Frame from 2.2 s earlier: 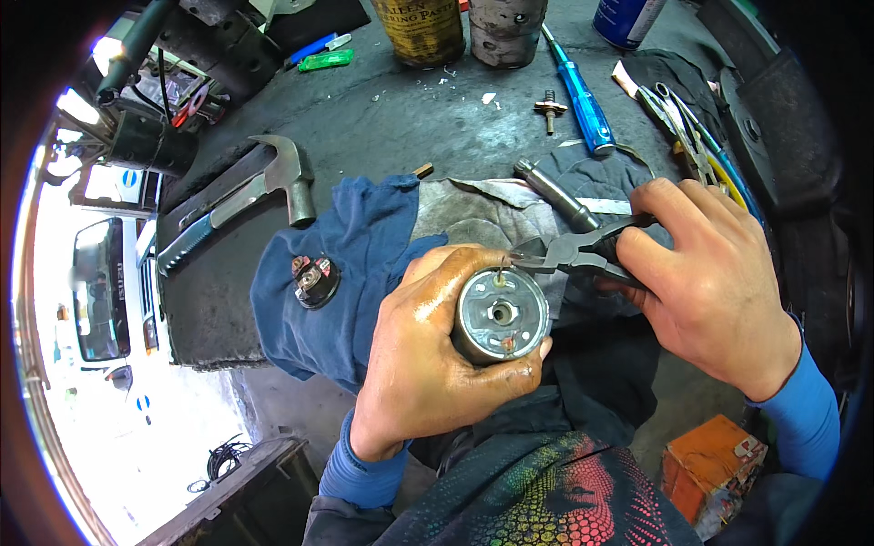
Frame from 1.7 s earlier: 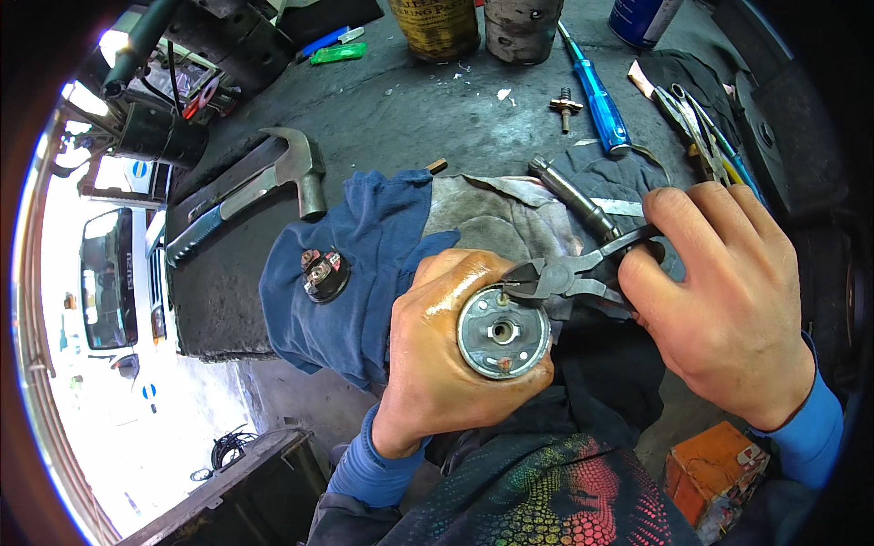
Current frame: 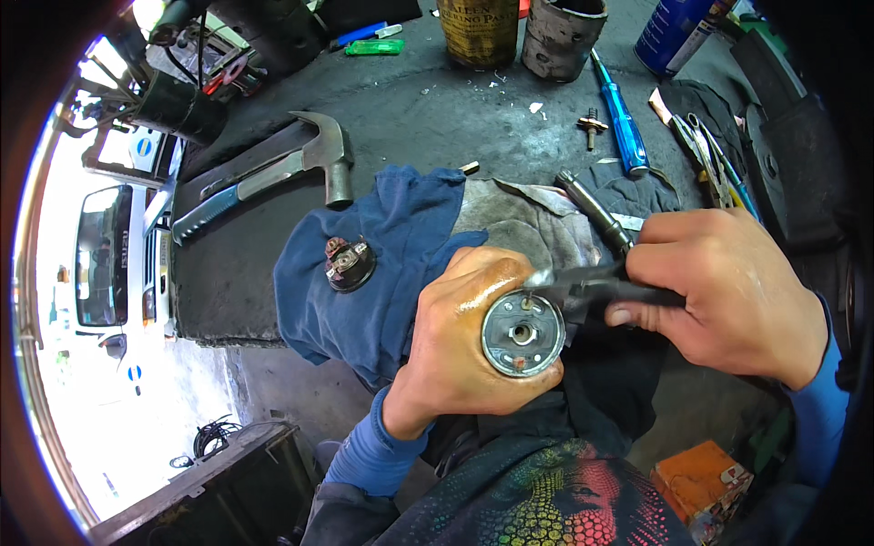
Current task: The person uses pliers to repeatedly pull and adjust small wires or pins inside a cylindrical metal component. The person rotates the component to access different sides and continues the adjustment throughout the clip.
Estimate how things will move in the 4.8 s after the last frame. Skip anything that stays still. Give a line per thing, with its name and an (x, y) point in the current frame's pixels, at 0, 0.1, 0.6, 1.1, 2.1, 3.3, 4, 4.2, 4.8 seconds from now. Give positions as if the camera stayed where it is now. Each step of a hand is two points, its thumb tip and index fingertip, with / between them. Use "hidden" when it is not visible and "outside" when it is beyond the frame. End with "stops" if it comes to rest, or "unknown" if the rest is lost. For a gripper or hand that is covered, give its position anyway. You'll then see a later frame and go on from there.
cylindrical metal component: (522, 333) (518, 333) (529, 269) (550, 267) (574, 290) (583, 291) (586, 286) (586, 287) (594, 290)
black-handled cutting pliers: (590, 288) (592, 273) (664, 275) (659, 256) (635, 255) (652, 259) (641, 262) stops
left hand: (549, 359)/(537, 293) (546, 354)/(537, 296) (566, 296)/(514, 223) (577, 292)/(536, 230) (585, 319)/(571, 238) (586, 311)/(575, 242) (589, 305)/(581, 238) (589, 303)/(580, 232) (596, 307)/(586, 235)
right hand: (633, 327)/(663, 289) (634, 310)/(669, 273) (674, 320)/(691, 301) (676, 296)/(685, 277) (681, 295)/(687, 284) (663, 306)/(686, 288) (675, 295)/(684, 285) (674, 287)/(679, 273) (672, 293)/(672, 263)

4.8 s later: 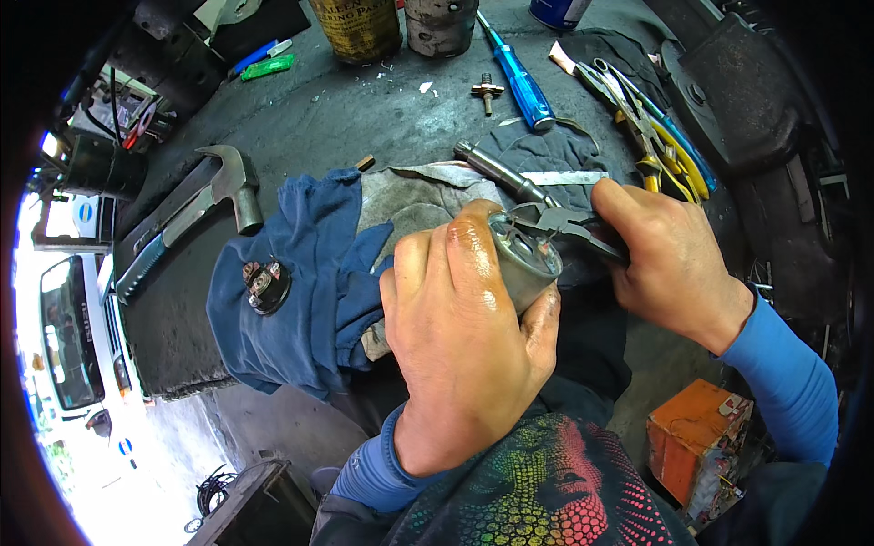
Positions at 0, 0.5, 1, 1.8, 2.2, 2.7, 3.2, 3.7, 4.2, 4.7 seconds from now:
black-handled cutting pliers: (571, 225) (571, 232) (577, 231) (580, 215) (577, 224) (577, 227) (569, 228) (570, 236) (573, 235) (588, 217)
right hand: (614, 246)/(605, 215) (599, 264)/(609, 244) (593, 273)/(602, 251) (631, 238)/(626, 220) (642, 253)/(636, 237) (617, 226)/(622, 211) (622, 258)/(613, 230) (602, 267)/(604, 246) (593, 273)/(602, 251) (612, 254)/(629, 230)

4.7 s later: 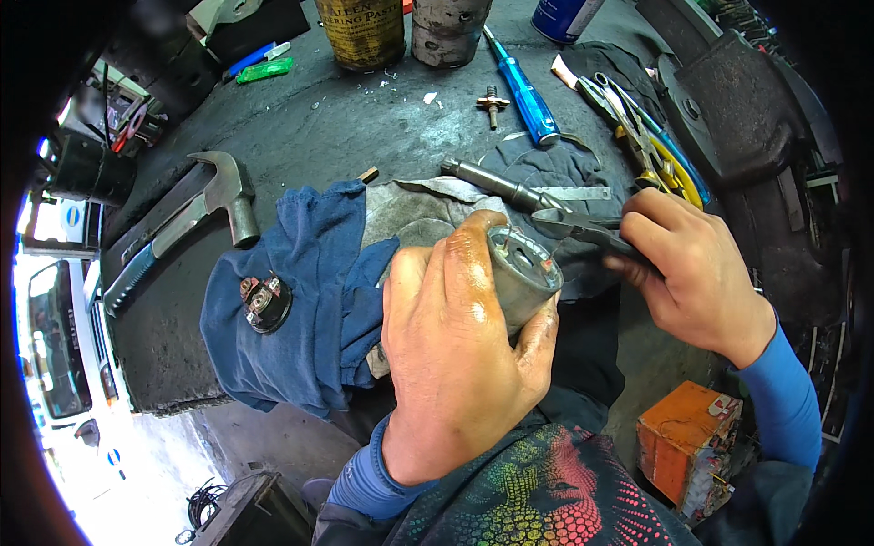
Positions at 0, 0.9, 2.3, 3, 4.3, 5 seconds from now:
cylindrical metal component: (519, 276) (537, 281) (529, 280) (531, 287) stops
black-handled cutting pliers: (590, 231) (588, 246) (575, 243) (576, 261) (582, 248) (577, 251)
left hand: (529, 297)/(504, 219) (531, 303)/(519, 223) (530, 297)/(514, 221) (533, 308)/(518, 221) (530, 315)/(510, 212) (533, 301)/(519, 216)
right hand: (613, 267)/(630, 244) (645, 278)/(648, 255) (625, 239)/(629, 229) (623, 285)/(619, 264) (637, 271)/(645, 257) (624, 267)/(624, 246)

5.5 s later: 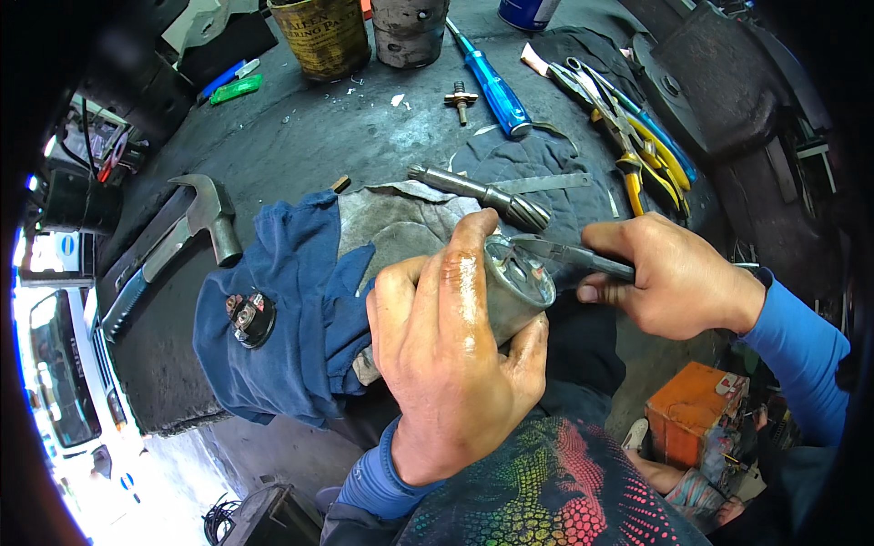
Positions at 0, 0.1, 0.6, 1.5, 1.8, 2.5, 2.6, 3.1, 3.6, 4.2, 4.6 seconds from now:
black-handled cutting pliers: (568, 255) (572, 255) (572, 249) (565, 236) (564, 233) (566, 243) (567, 241) (566, 229) (559, 231) (564, 240) (560, 246)
left hand: (518, 326)/(490, 212) (515, 317)/(493, 216) (511, 317)/(473, 207) (514, 298)/(492, 211) (514, 297)/(493, 211) (514, 298)/(486, 210) (512, 298)/(484, 210) (509, 298)/(478, 210) (508, 299)/(477, 211) (515, 304)/(487, 219) (514, 299)/(488, 227)
right hand: (584, 295)/(600, 276) (580, 297)/(596, 281) (594, 283)/(604, 248) (619, 263)/(623, 228) (604, 236)/(609, 214) (584, 273)/(601, 245) (588, 269)/(604, 237) (624, 257)/(629, 234) (623, 257)/(626, 238) (602, 260)/(616, 224) (590, 254)/(602, 239)

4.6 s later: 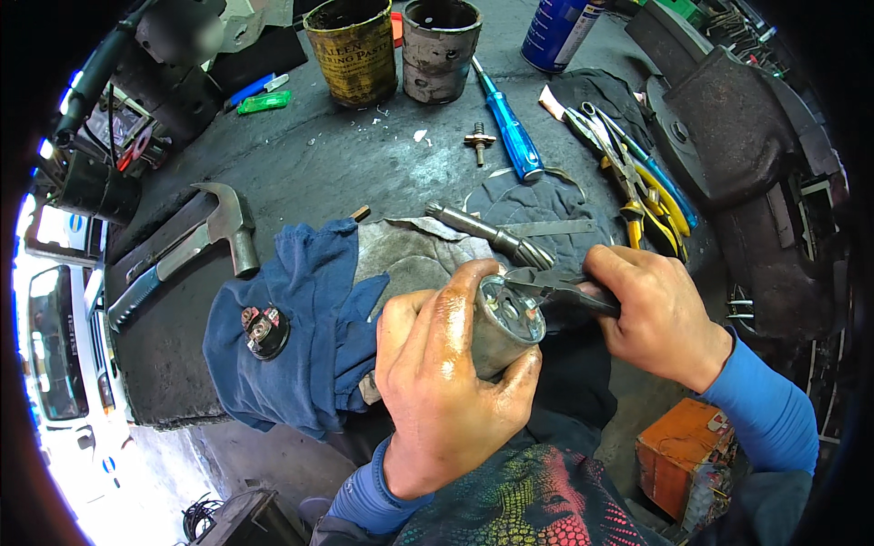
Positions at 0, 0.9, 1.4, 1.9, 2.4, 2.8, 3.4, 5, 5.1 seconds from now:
cylindrical metal component: (504, 325) (491, 324) (507, 326) (517, 331) stops
black-handled cutting pliers: (560, 287) (599, 263) (570, 280) (572, 283) (571, 283) (572, 286) (579, 299) (571, 291) (575, 292)
left hand: (514, 335)/(496, 269) (517, 344)/(475, 263) (519, 353)/(493, 276) (524, 353)/(499, 279) (526, 351)/(500, 279) (530, 346)/(504, 276) (536, 354)/(503, 277) (523, 350)/(498, 283) (525, 347)/(501, 279)
right hand: (587, 295)/(600, 283) (598, 303)/(627, 285) (626, 297)/(627, 285) (628, 300)/(629, 290) (619, 282)/(623, 265) (610, 281)/(616, 270) (603, 320)/(609, 300) (624, 291)/(627, 280) (625, 299)/(625, 281)

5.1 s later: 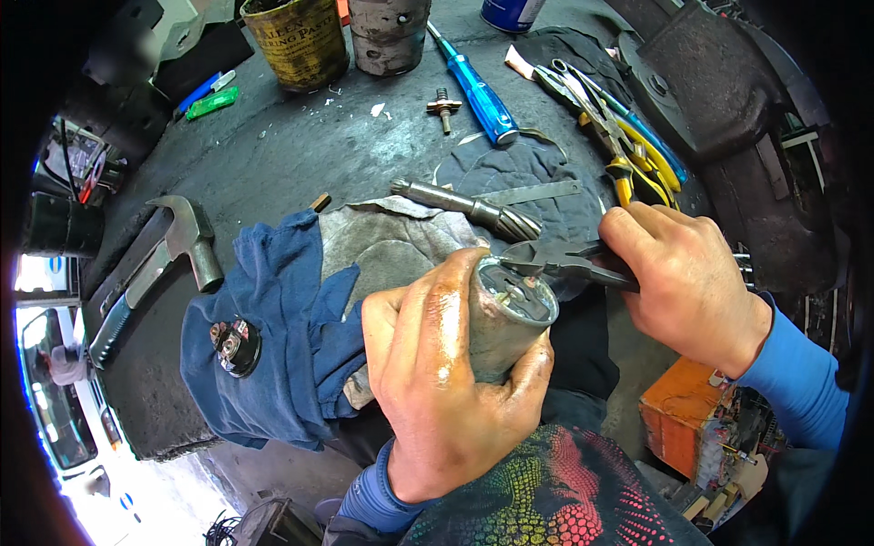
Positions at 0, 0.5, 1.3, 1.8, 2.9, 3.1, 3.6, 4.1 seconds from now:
cylindrical metal component: (509, 314) (508, 315) (495, 309) (497, 312) (492, 313) (492, 313) (499, 313) (502, 323)
black-handled cutting pliers: (565, 261) (571, 266) (558, 244) (553, 251) (558, 256) (567, 250) (564, 259) (565, 280)
right hand: (620, 263)/(619, 244) (591, 300)/(609, 280) (630, 265)/(631, 245) (606, 275)/(619, 260) (583, 292)/(597, 267) (607, 291)/(619, 258) (624, 289)/(631, 264) (594, 313)/(622, 292)

